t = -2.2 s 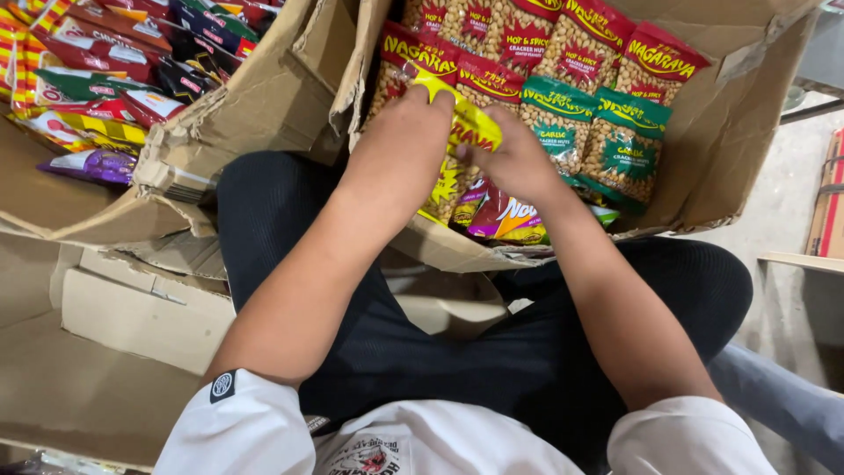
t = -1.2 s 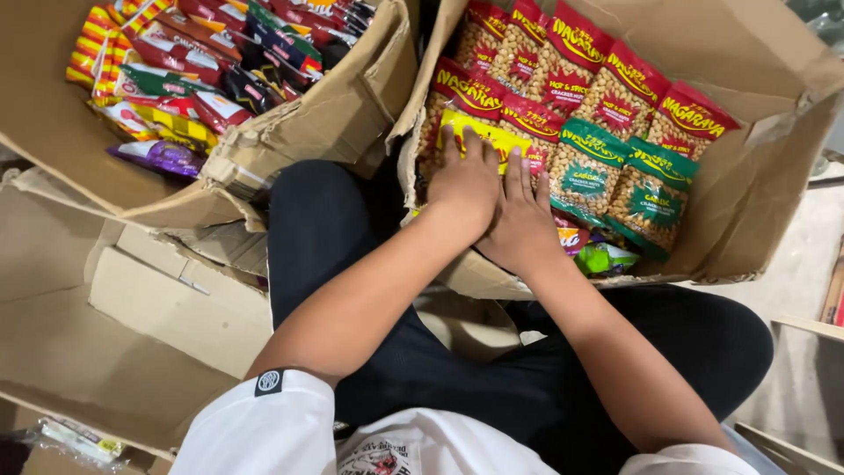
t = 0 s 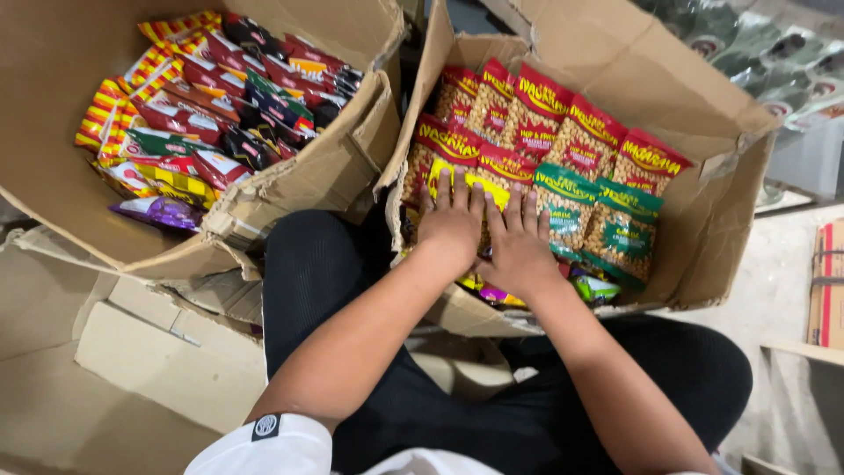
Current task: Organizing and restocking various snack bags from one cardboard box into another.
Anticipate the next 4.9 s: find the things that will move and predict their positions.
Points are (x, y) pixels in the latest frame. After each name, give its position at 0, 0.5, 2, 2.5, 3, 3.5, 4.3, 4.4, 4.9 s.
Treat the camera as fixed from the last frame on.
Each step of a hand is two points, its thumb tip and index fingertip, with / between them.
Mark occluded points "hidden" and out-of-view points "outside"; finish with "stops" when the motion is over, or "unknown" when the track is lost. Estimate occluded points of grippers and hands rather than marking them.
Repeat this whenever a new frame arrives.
purple Pillows snack bag: (158, 212) (158, 212) (158, 212) (158, 212) (158, 212) (158, 212) (140, 203) (138, 201) (238, 99)
left hand: (471, 264)/(476, 184) (477, 266)/(492, 188) (492, 294)/(510, 204) (232, 200)/(241, 222) (226, 239)/(222, 255) (234, 238)/(230, 269) (138, 200)/(134, 189) (119, 189)/(119, 178) (130, 11)/(172, 5)
right hand: (473, 266)/(492, 193) (476, 264)/(495, 196) (476, 255)/(481, 204) (325, 199)/(324, 182) (225, 225)/(235, 226) (154, 195)/(175, 183) (164, 204)/(173, 198) (149, 183)/(156, 179) outside

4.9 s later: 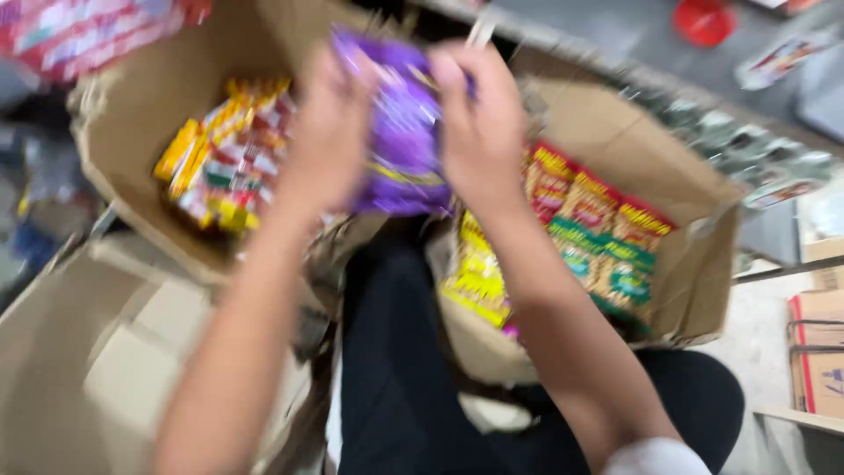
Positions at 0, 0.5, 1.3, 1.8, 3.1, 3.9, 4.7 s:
purple Pillows snack bag: (400, 128) (587, 214) (564, 212) (586, 208) (572, 214) (573, 208) (580, 215)
left hand: (366, 66)/(365, 65) (588, 174)/(578, 174) (542, 171)/(545, 185) (571, 203)/(553, 204) (570, 205)/(568, 185) (548, 170)/(583, 183) (605, 230)/(616, 187)
right hand: (443, 61)/(438, 63) (586, 224)/(622, 172) (558, 221)/(592, 168) (570, 214)/(625, 170) (588, 201)/(597, 174) (630, 192)/(627, 184) (604, 198)/(576, 193)

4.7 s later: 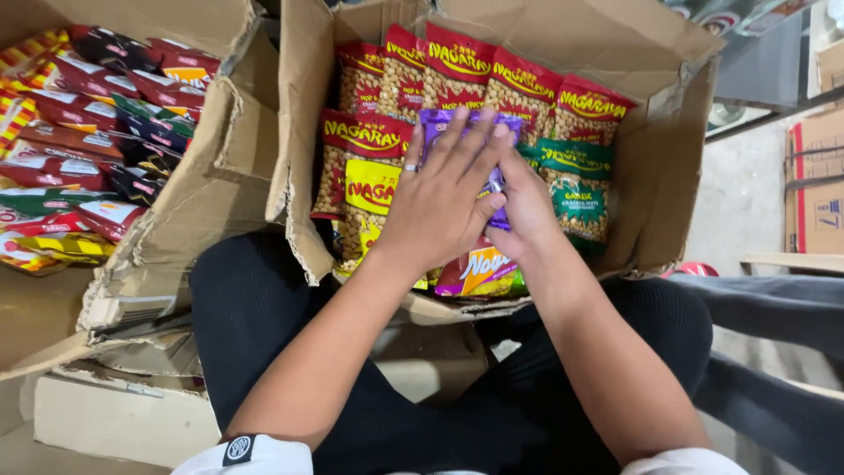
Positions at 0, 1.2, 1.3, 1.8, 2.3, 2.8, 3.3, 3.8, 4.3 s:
purple Pillows snack bag: (472, 169) (447, 169) (464, 176) (472, 160) (490, 179) (481, 167) stops
left hand: (501, 195)/(503, 126) (446, 159)/(480, 125) (454, 169)/(497, 152) (436, 154)/(488, 165) (466, 186)/(508, 171) (476, 162)/(470, 111) (438, 135)/(441, 145) (434, 132)/(455, 144) (434, 129)/(452, 135)
right hand: (500, 137)/(467, 131) (447, 215)/(462, 122) (470, 194)/(472, 107) (519, 174)/(541, 91) (532, 141)/(537, 89) (501, 144)/(473, 127) (525, 139)/(480, 133) stops

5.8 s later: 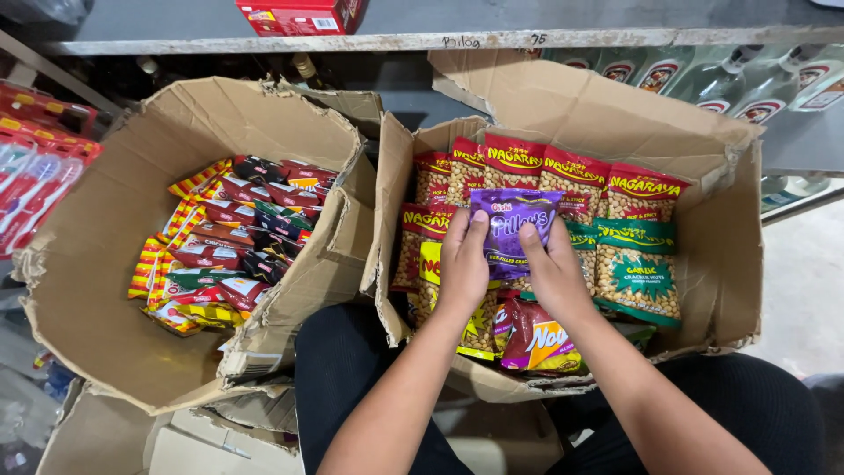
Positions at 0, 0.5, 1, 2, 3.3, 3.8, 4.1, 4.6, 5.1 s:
purple Pillows snack bag: (512, 234) (498, 231) (497, 232) (472, 229) (433, 179) (428, 180) (431, 179) stops
left hand: (483, 212)/(493, 226) (462, 208)/(474, 226) (463, 204)/(472, 221) (444, 198)/(444, 201) (445, 219)/(432, 184) (444, 217)/(429, 182) (446, 219)/(423, 182) (181, 266)/(184, 244) (171, 356)/(174, 352)
right hand: (526, 224)/(521, 215) (529, 225)/(517, 218) (526, 223)/(512, 219) (486, 274)/(525, 216) (441, 203)/(422, 167) (436, 196)/(423, 165) (440, 206)/(433, 146) (213, 277)/(201, 248) (236, 339)/(234, 331)

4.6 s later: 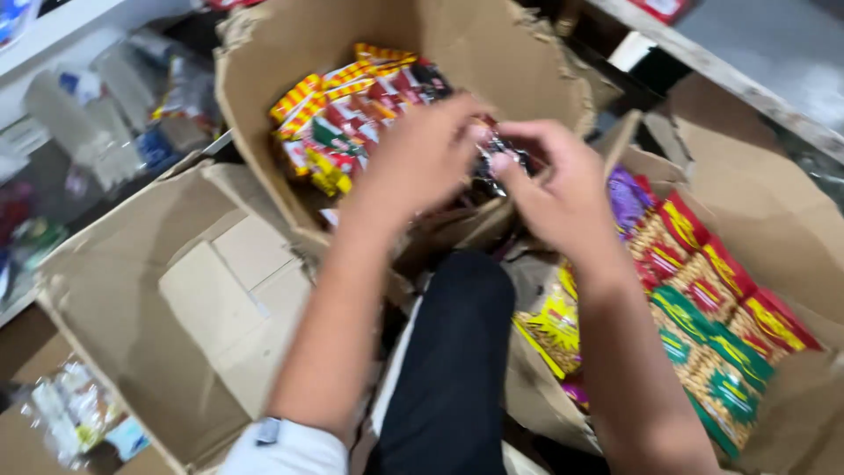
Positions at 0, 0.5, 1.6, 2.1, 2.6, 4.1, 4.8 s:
pink Magic chips bag: hidden (366, 234) (369, 237) (368, 229) (367, 232) (343, 125) (331, 117)
left hand: (482, 131)/(489, 113) (307, 193)/(306, 191) (302, 185)/(306, 192) (305, 182)/(308, 186) (308, 194)/(309, 187) (292, 98)/(304, 107) (296, 98)/(295, 116)
right hand: (498, 159)/(506, 126) (370, 216)/(367, 208) (395, 245)/(396, 237) (389, 256)/(389, 245) (383, 237)/(388, 226) (371, 79)/(347, 88) (330, 122)/(346, 90)

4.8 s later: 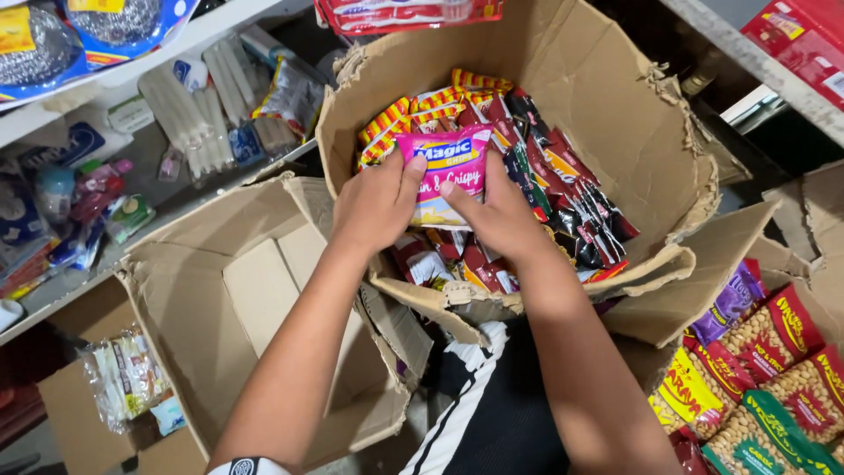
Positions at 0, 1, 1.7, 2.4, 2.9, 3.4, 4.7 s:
pink Magic chips bag: (444, 177) (435, 179) (688, 249) outside (808, 364) (820, 366) (807, 359)
left hand: (419, 159)/(407, 169) (401, 148)/(385, 144) (645, 212)/(630, 195) outside (760, 378)/(788, 339) (767, 377)/(803, 337) (765, 380)/(794, 350)
right hand: (446, 185)/(463, 150) (445, 179)/(448, 155) (704, 270)/(807, 219) outside (771, 382)/(836, 363) (784, 387)/(820, 358) (768, 385)/(810, 356)

